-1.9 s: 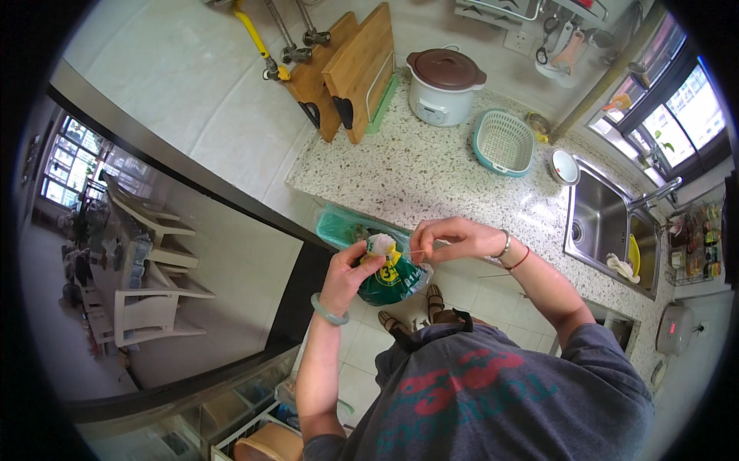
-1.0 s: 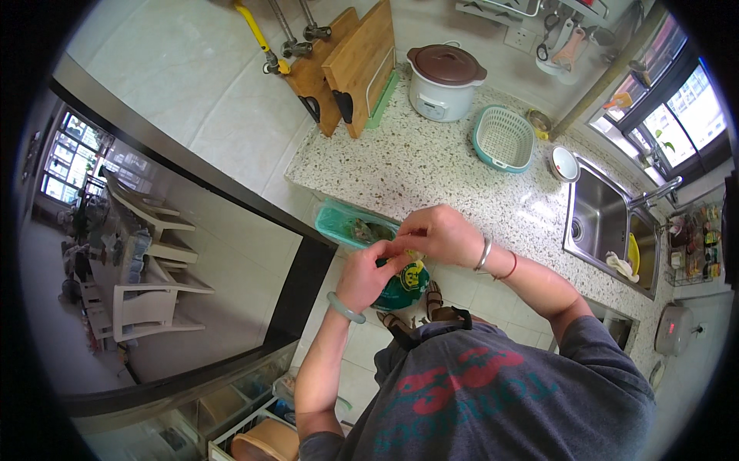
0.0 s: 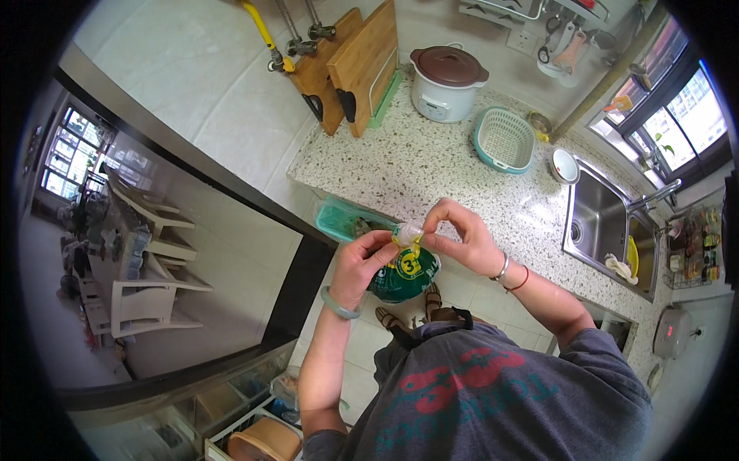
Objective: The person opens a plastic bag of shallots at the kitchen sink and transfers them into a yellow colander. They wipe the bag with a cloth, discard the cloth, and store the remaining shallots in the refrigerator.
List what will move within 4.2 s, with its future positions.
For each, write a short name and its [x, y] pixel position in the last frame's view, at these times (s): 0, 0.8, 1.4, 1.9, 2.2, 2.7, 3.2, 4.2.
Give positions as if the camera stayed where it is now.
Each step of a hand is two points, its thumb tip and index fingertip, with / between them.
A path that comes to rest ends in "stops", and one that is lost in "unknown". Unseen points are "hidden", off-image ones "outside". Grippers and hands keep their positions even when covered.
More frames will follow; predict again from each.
green plastic food bag: [404, 269] [397, 265] [395, 259] [396, 261] [380, 261] [360, 262] [314, 296] [238, 280]
left hand: [392, 246]/[396, 237] [383, 231]/[384, 238] [385, 245]/[380, 233] [373, 261]/[374, 252] [345, 257]/[347, 245] [345, 264]/[354, 252] [296, 302]/[306, 287] [225, 290]/[232, 275]
right hand: [429, 241]/[428, 229] [403, 272]/[403, 243] [404, 252]/[401, 245] [394, 244]/[392, 242] [389, 243]/[388, 242] [375, 245]/[371, 245] [319, 284]/[320, 284] [234, 266]/[239, 269]

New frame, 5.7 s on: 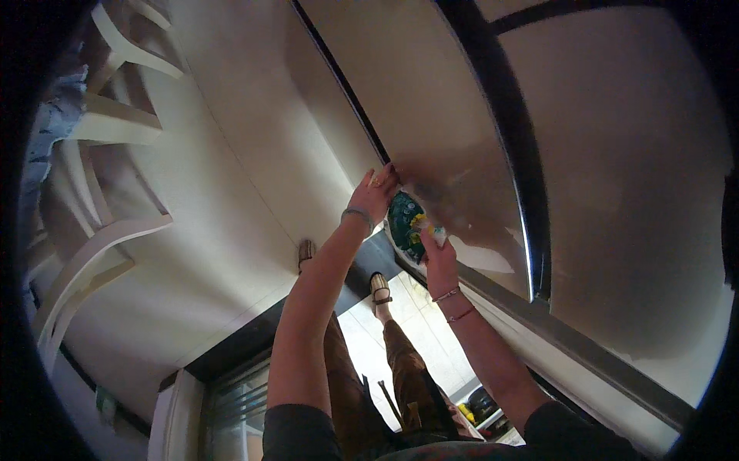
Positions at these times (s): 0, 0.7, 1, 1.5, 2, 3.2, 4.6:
green plastic food bag: [409, 227] [411, 222] [407, 223] [393, 213] [389, 208] hidden hidden
refrigerator freezer drawer: [345, 90] [340, 104] [330, 122] [334, 168] [372, 200] [385, 118] [317, 173]
left hand: [387, 198]/[396, 182] [384, 205]/[385, 190] [365, 231]/[364, 214] [350, 266]/[350, 246] [373, 282]/[373, 256] [406, 219]/[413, 195] [327, 265]/[330, 244]
right hand: [424, 232]/[424, 230] [425, 236]/[430, 224] [420, 232]/[425, 219] [403, 221]/[406, 212] [399, 207]/[397, 205] [400, 201]/[404, 184] [316, 261]/[314, 238]

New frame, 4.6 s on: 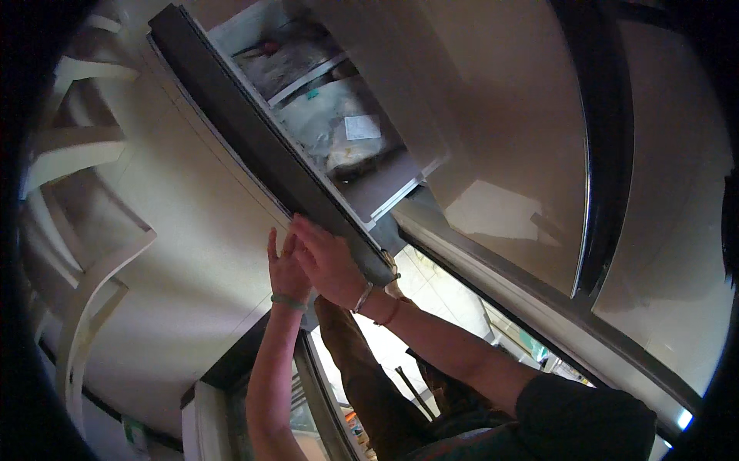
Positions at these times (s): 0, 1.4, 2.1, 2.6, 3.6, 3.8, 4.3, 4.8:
refrigerator freezer drawer: [269, 150] [270, 118] [313, 72] [325, 64] [368, 100] hidden hidden hidden
left hand: [317, 254]/[315, 230] [348, 218]/[350, 189] [376, 194]/[379, 162] [385, 187]/[385, 156] [428, 345]/[441, 318] [514, 383]/[516, 355] [586, 392]/[581, 390] [587, 381]/[582, 384]
right hand: [300, 253]/[293, 227] [328, 207]/[330, 177] [361, 172]/[367, 145] [367, 167]/[372, 141] [485, 332]/[455, 319] [543, 366]/[519, 351] [564, 410]/[571, 395] [565, 406]/[572, 393]

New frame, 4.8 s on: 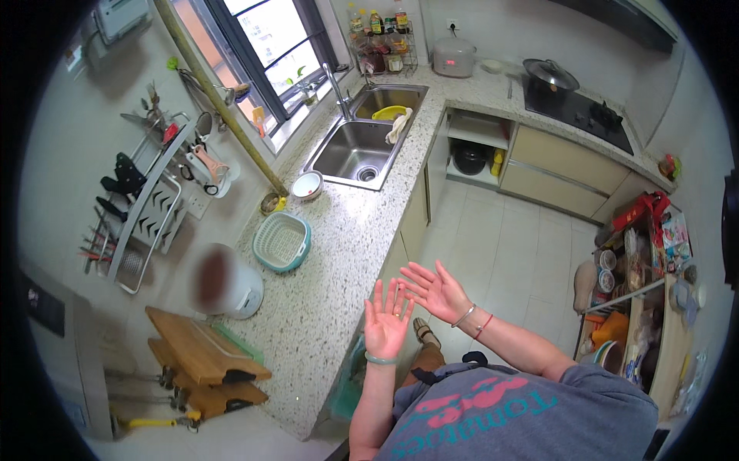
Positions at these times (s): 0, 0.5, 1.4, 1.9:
left hand: [366, 301]/[380, 282] [386, 201]/[391, 193] [407, 140]/[399, 153] [394, 151]/[392, 157]
right hand: [440, 260]/[410, 265] [436, 172]/[417, 180] [408, 137]/[404, 131] [404, 127]/[400, 125]

